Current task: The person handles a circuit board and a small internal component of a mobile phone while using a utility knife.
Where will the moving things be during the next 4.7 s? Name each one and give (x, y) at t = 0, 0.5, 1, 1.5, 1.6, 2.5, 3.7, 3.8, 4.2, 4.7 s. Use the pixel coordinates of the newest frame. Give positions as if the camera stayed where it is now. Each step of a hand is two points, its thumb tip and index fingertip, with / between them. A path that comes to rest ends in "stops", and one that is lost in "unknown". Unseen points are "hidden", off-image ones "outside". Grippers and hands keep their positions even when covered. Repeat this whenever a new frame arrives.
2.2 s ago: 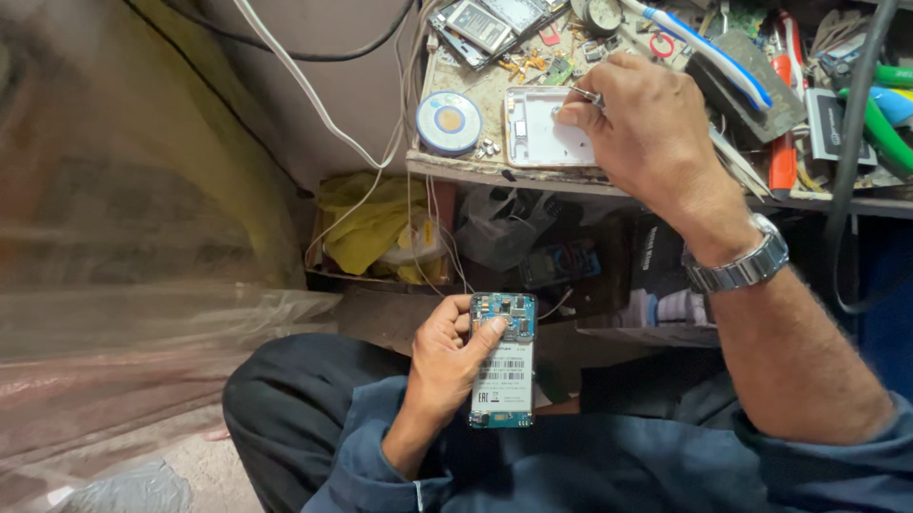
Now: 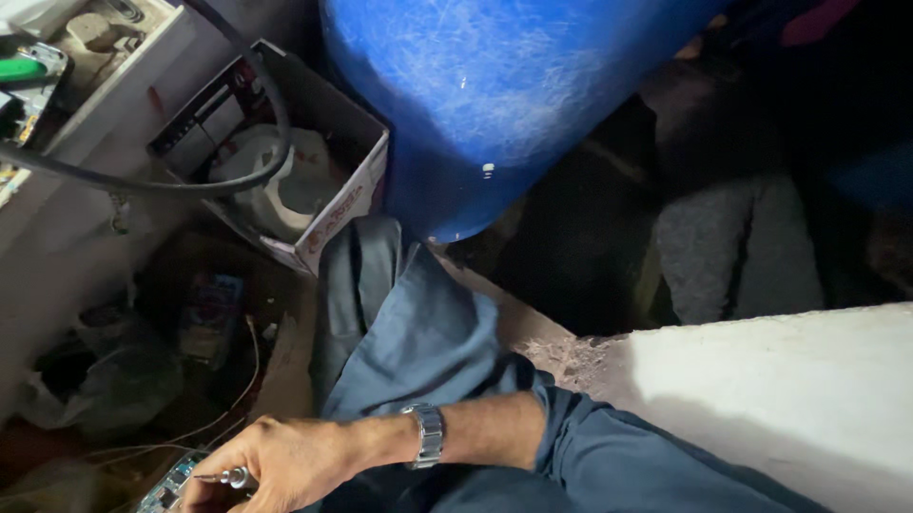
opened phone with blue circuit board: (168, 493) (172, 500) outside outside outside outside outside stops
silver precision screwdriver: (233, 477) (232, 492) outside (219, 482) (222, 481) (239, 448) (267, 435) stops
small phone camera module: hidden hidden hidden hidden hidden (190, 480) (223, 437) stops
right hand: outside outside outside outside/(148, 506) outside/(146, 504) (198, 481)/(185, 472) (224, 423)/(221, 433) (224, 423)/(220, 434) (221, 423)/(217, 437) (218, 416)/(220, 436)

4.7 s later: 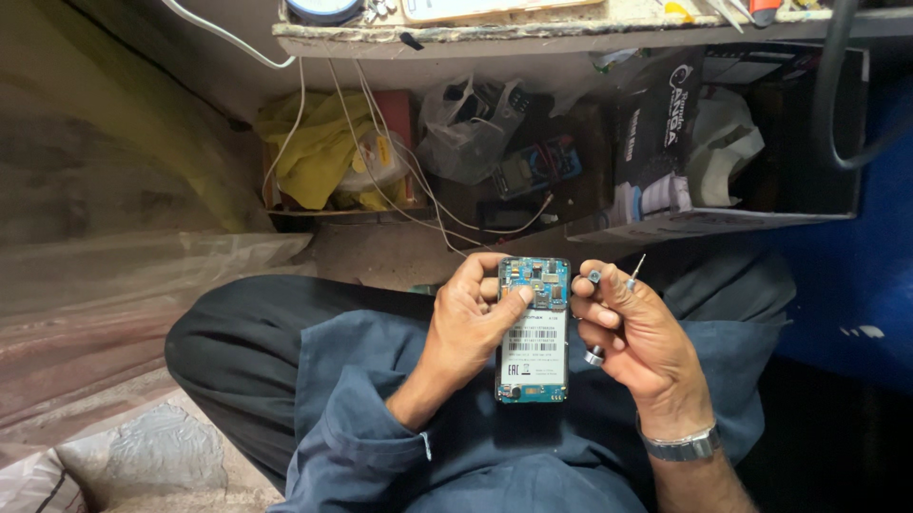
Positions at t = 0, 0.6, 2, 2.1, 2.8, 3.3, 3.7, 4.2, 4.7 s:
silver precision screwdriver: (616, 311) (619, 311) (591, 323) (591, 323) (592, 316) (597, 311) (599, 309) (603, 304) (597, 300)
small phone camera module: (593, 276) (578, 281) (547, 280) stops
right hand: (615, 267)/(590, 275) (595, 284)/(576, 270) (546, 289)/(561, 258) (544, 289)/(558, 256) (550, 292)/(556, 272) (545, 295)/(554, 271) (545, 295)/(551, 272) (543, 294)/(554, 266) (541, 289)/(547, 270)

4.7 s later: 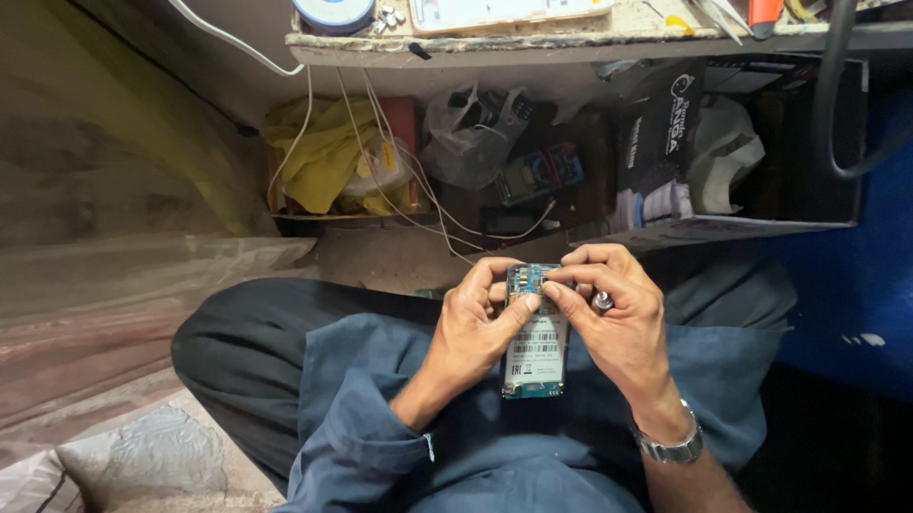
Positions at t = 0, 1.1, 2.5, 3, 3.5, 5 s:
opened phone with blue circuit board: (536, 331) (535, 327) (525, 328) (525, 327) (516, 335) (464, 281)
silver precision screwdriver: (602, 301) (586, 282) (587, 289) (586, 292) (574, 286) outside
left hand: (534, 300)/(528, 272) (530, 293)/(522, 266) (527, 293)/(517, 280) (525, 296)/(514, 281) (514, 290)/(507, 281) (500, 222)/(501, 219)
right hand: (547, 289)/(553, 270) (545, 281)/(546, 253) (541, 294)/(541, 268) (538, 299)/(538, 267) (537, 291)/(531, 262) (548, 231)/(517, 220)

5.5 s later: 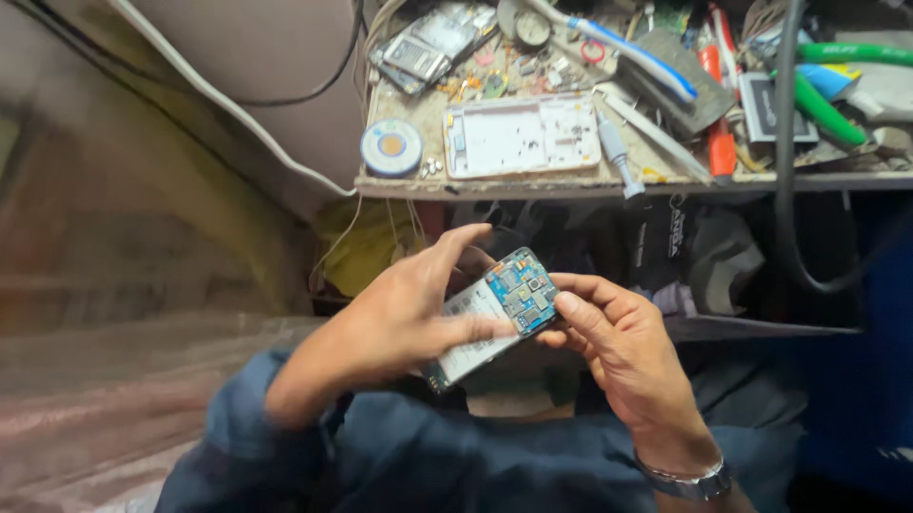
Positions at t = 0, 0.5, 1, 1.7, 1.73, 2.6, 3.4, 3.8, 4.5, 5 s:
opened phone with blue circuit board: (485, 316) (436, 230) (399, 221) (501, 191) (503, 191) (518, 165) (519, 173) stops
white phone back housing: (522, 137) (522, 137) (526, 137) (527, 85) (528, 84) (530, 93) stops
left hand: (500, 329)/(483, 235) (431, 291)/(414, 159) (387, 286)/(377, 145) (485, 248)/(500, 125) (488, 246)/(502, 128) (472, 256)/(470, 185) (580, 185)/(566, 183) (577, 181)/(562, 167) (549, 183)/(533, 171) (529, 218)/(537, 168)
right hand: (565, 295)/(542, 281) (591, 192)/(614, 134) (553, 159)/(561, 68) (552, 128)/(586, 34) (551, 125)/(585, 31) (723, 267)/(731, 241) (633, 401)/(637, 389) (628, 399)/(631, 387) stops

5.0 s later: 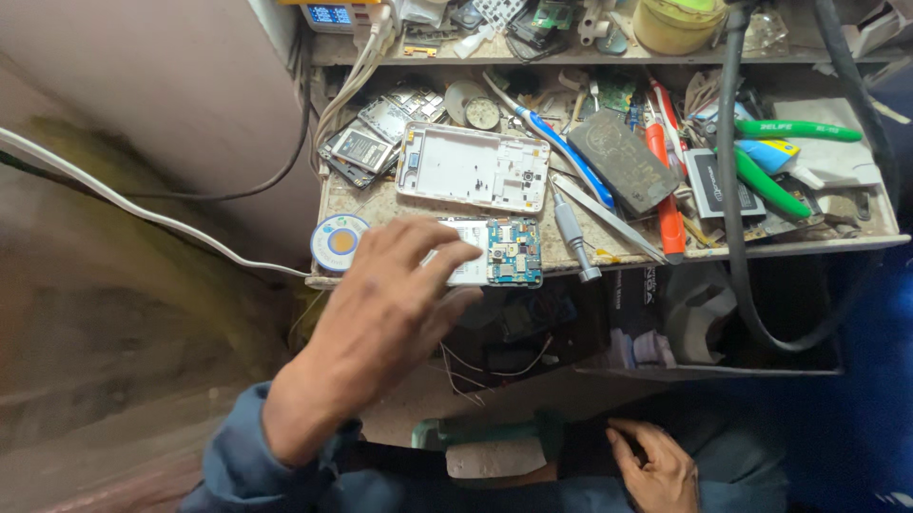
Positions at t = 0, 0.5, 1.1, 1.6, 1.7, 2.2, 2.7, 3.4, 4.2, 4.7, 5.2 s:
left hand: (477, 299)/(478, 253) (462, 293)/(499, 248) (483, 306)/(497, 240) (502, 505)/(505, 472) outside outside (492, 486)/(491, 465) (481, 306)/(490, 251) (475, 306)/(492, 257) (467, 308)/(487, 253) (456, 305)/(477, 257)
right hand: (613, 436)/(617, 422) (617, 435)/(622, 421) (609, 504)/(616, 494) (663, 498)/(664, 490) (649, 492)/(647, 488) (660, 472)/(656, 448) (618, 439)/(628, 409) (650, 462)/(652, 459) (614, 492)/(607, 474) (607, 500)/(601, 471) (611, 493)/(606, 494)

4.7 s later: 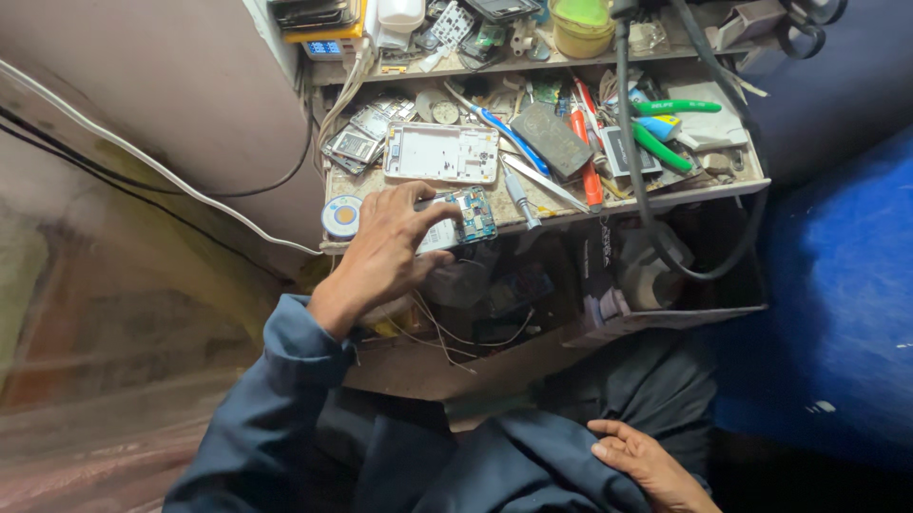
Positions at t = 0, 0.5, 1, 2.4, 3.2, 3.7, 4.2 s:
opened phone with blue circuit board: (441, 222) (431, 210) (515, 377) (507, 393) (470, 346) (453, 224) (444, 211)
left hand: (448, 262)/(460, 214) (437, 255)/(448, 212) (508, 419)/(534, 384) (507, 440)/(526, 397) (476, 421)/(478, 357) (449, 270)/(471, 227) (443, 252)/(461, 213)
right hand: (594, 447)/(592, 428) (597, 439)/(594, 443) (592, 413)/(596, 403) (615, 404)/(615, 401) (620, 409)/(621, 405) (611, 414)/(614, 409) (608, 412)/(611, 408)

